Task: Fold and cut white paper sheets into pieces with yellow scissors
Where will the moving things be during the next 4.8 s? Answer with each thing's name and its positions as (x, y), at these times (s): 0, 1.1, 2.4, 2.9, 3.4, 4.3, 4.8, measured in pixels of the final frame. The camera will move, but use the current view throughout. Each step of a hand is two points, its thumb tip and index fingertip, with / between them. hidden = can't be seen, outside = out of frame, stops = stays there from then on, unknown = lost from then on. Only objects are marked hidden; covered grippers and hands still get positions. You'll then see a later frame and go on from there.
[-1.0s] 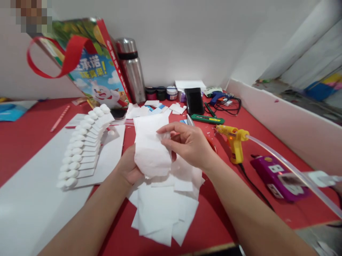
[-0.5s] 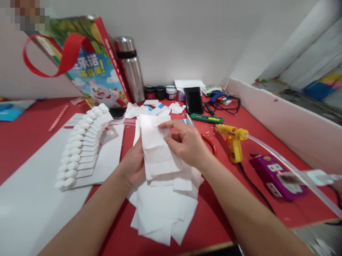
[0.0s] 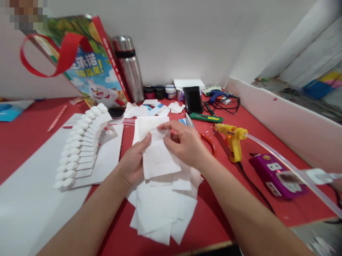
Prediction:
stack of white paper sheets: (153, 144) (138, 135) (154, 153) (148, 143) (152, 149) (151, 146) (132, 135)
white paper sheet: hidden hidden (161, 140) (181, 129) (157, 149) (153, 147) hidden
left hand: (153, 135)/(164, 132) (129, 124)/(140, 118) (157, 138)/(166, 135) (146, 130)/(160, 130) (154, 135)/(170, 135) (140, 127)/(163, 129) (124, 124)/(137, 116)
right hand: (165, 139)/(158, 130) (184, 170)/(183, 162) (169, 125)/(176, 127) (184, 122)/(186, 108) (160, 135)/(162, 108) (164, 144)/(177, 150) (174, 147)/(177, 147)

